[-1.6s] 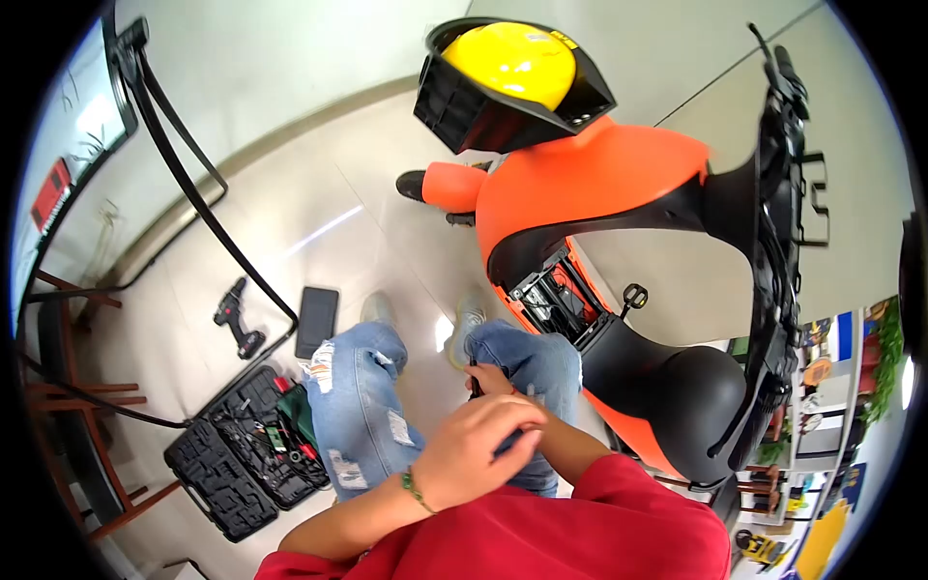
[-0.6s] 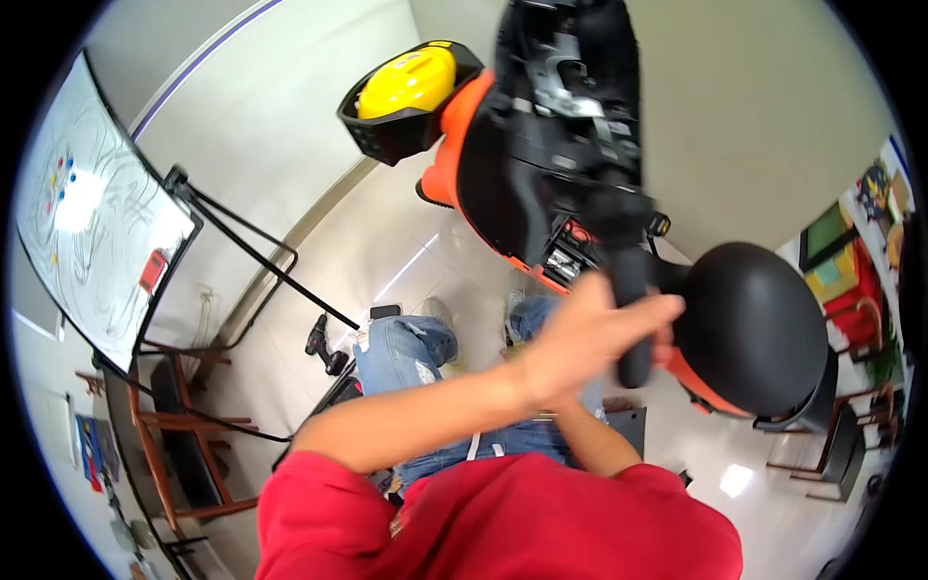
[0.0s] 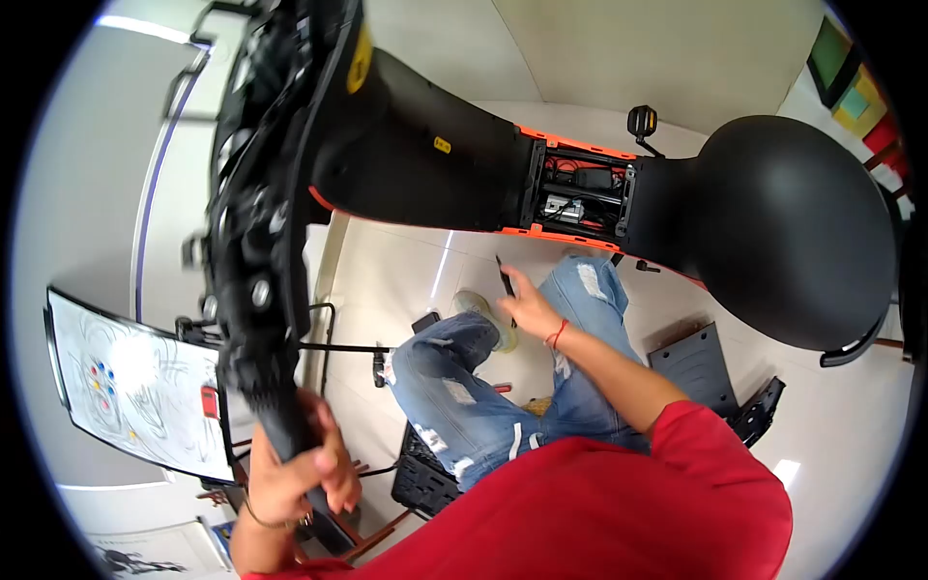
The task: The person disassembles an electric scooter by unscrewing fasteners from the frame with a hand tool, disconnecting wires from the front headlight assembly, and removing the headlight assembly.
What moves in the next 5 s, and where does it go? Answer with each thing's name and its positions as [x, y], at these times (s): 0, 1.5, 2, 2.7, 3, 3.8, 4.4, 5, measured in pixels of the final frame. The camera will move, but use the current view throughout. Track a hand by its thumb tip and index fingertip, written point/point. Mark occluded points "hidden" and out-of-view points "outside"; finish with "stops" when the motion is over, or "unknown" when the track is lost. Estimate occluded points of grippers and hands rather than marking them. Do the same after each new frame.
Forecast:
black L-shaped socket screwdriver: [506, 281] [787, 137] [779, 108] hidden hidden [698, 90] [714, 146] [770, 210]
orange and black electric scooter: [558, 181] [571, 190] [683, 179] [544, 170] [537, 164] [513, 210] [516, 229] [513, 273]
left hand: [329, 455]/[322, 419] [263, 253]/[288, 249] [553, 163]/[548, 199] [498, 32]/[531, 64] [462, 6]/[504, 30] [248, 289]/[265, 317] [255, 414]/[257, 423] [302, 570]/[298, 570]
right hand: [502, 299]/[503, 281] [774, 127]/[789, 125] [774, 105]/[773, 84] [779, 67]/[785, 50] [771, 62]/[778, 44] [690, 102]/[684, 75] [701, 166]/[698, 138] [767, 221]/[761, 191]

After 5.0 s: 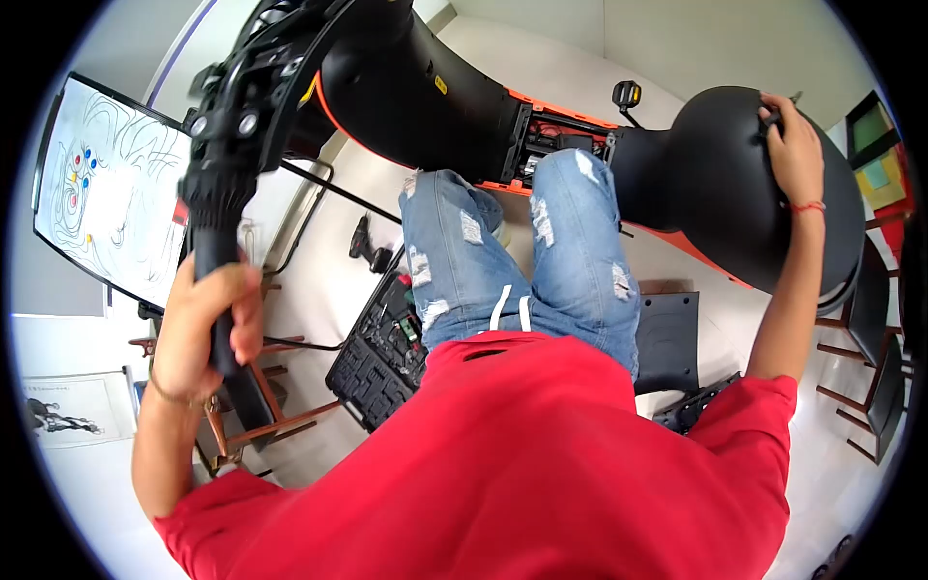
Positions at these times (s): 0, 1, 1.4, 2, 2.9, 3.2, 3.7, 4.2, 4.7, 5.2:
black L-shaped socket screwdriver: [776, 113] [497, 31] [505, 59] [497, 71] [474, 73] stops
orange and black electric scooter: [551, 138] [482, 145] stops
left hand: [250, 265]/[240, 276] [268, 310]/[278, 321] [510, 116]/[509, 121] [523, 85]/[524, 84] [543, 60]/[543, 61] [490, 61]/[484, 64] [472, 61]/[469, 67] [470, 61]/[468, 66] [467, 60]/[464, 64] [469, 59]/[460, 64]
right hand: [773, 118]/[770, 99] [494, 21]/[496, 35] [508, 49]/[516, 52] [501, 51]/[496, 66] [474, 58]/[469, 64] [471, 64]/[472, 64] [470, 62]/[465, 69] [466, 64]/[464, 73] stops

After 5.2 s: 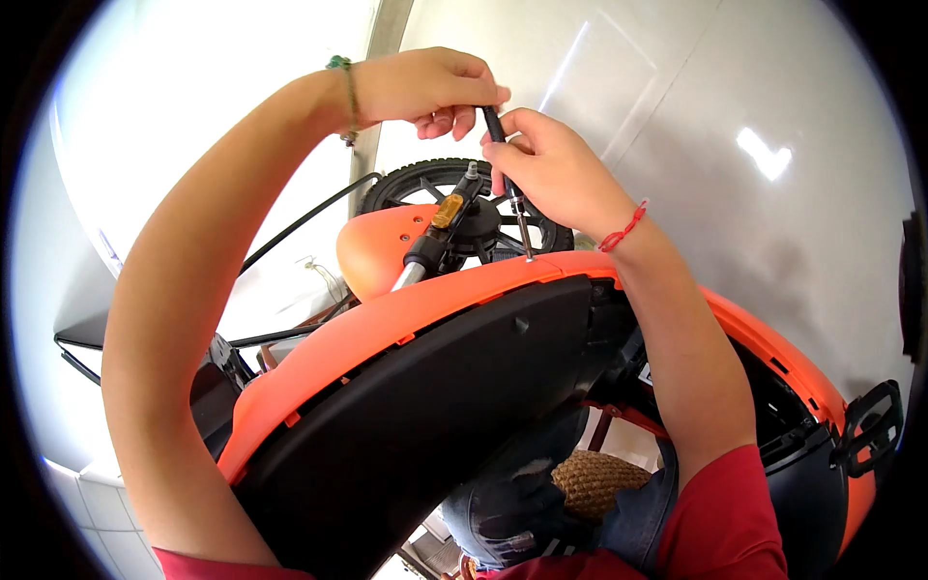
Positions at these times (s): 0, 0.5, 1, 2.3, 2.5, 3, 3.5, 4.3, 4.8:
black L-shaped socket screwdriver: [506, 170] [496, 168] [505, 172] [509, 163] [517, 160] [508, 171] [504, 164] [555, 107] [585, 91]
left hand: [498, 103]/[473, 121] [510, 105]/[449, 124] [500, 108]/[455, 132] [486, 154]/[506, 156] [516, 143]/[539, 142] [507, 142]/[521, 146] [513, 136]/[518, 138] [481, 113]/[495, 132] [540, 257]/[519, 259]
right hand: [496, 152]/[491, 155] [468, 171]/[493, 193] [486, 168]/[498, 162] [514, 162]/[499, 177] [522, 165]/[499, 181] [496, 187]/[495, 202] [495, 176]/[507, 206] [548, 117]/[538, 135] [575, 99]/[561, 111]

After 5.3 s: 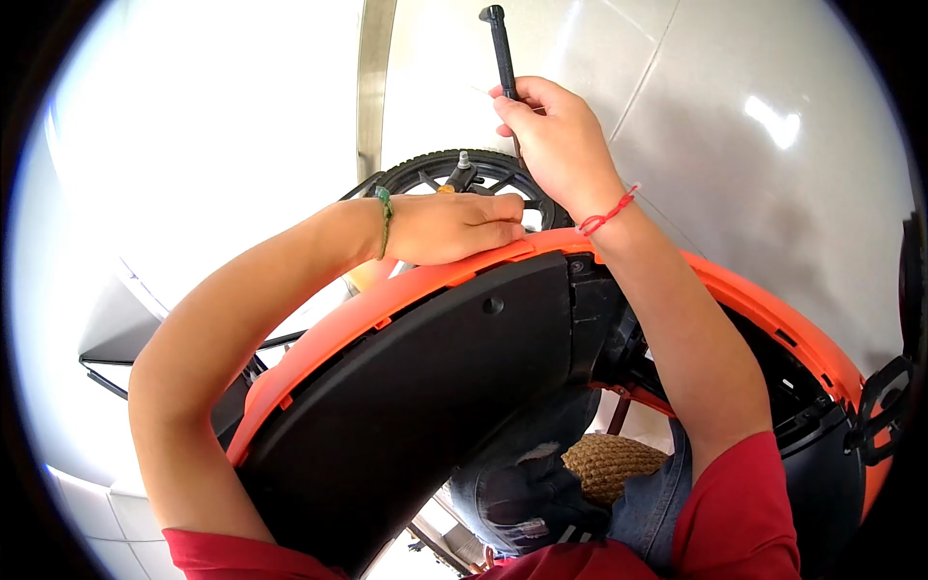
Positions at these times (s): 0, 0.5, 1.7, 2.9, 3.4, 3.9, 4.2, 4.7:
black L-shaped socket screwdriver: [509, 87] [513, 86] [522, 84] [536, 68] [596, 256] [616, 400] [599, 485] outside
left hand: [522, 233]/[496, 241] [522, 232]/[499, 242] [519, 231]/[498, 248] [523, 185]/[459, 192] unknown
right hand: [505, 96]/[501, 112] [506, 95]/[505, 116] [515, 92]/[511, 113] [527, 87]/[527, 101] unknown

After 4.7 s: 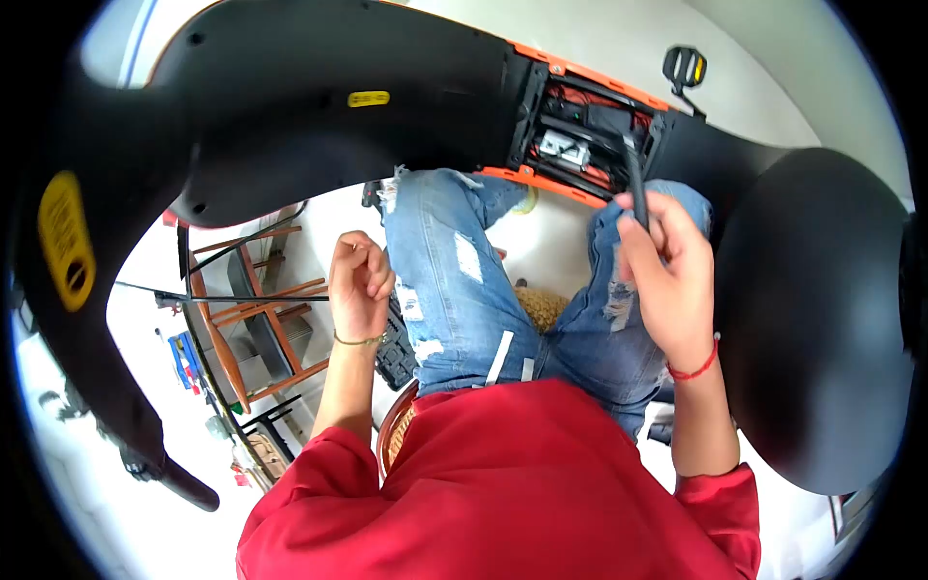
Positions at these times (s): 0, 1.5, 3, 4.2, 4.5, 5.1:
black L-shaped socket screwdriver: [638, 196] hidden [778, 266] [533, 302] [545, 289] [527, 279]
left hand: [361, 251]/[367, 243] outside outside [467, 243]/[469, 241] [475, 240]/[477, 236] [431, 239]/[439, 238]
right hand: [624, 229]/[620, 208] [655, 206]/[655, 204] [770, 259]/[771, 265] [526, 316]/[530, 317] [539, 301]/[543, 300] [522, 291]/[527, 291]

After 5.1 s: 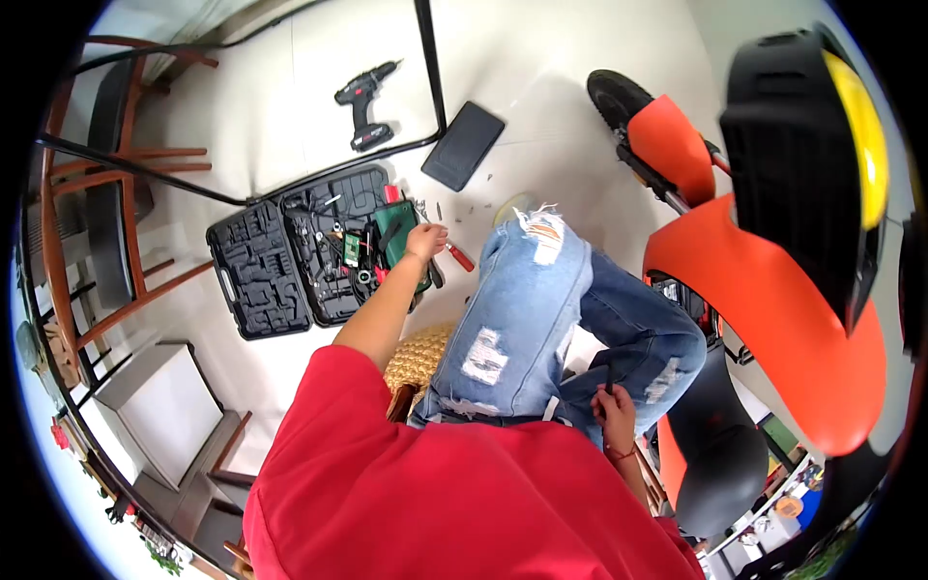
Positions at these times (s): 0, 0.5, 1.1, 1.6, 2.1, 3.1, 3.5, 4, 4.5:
black L-shaped socket screwdriver: [609, 383] [642, 377] [857, 331] [882, 196] [874, 199] stops
left hand: [437, 225]/[442, 227] [619, 362]/[633, 348] unknown
right hand: [604, 391]/[600, 388] [630, 388]/[628, 369] [790, 365]/[815, 326] [797, 295]/[820, 259] unknown

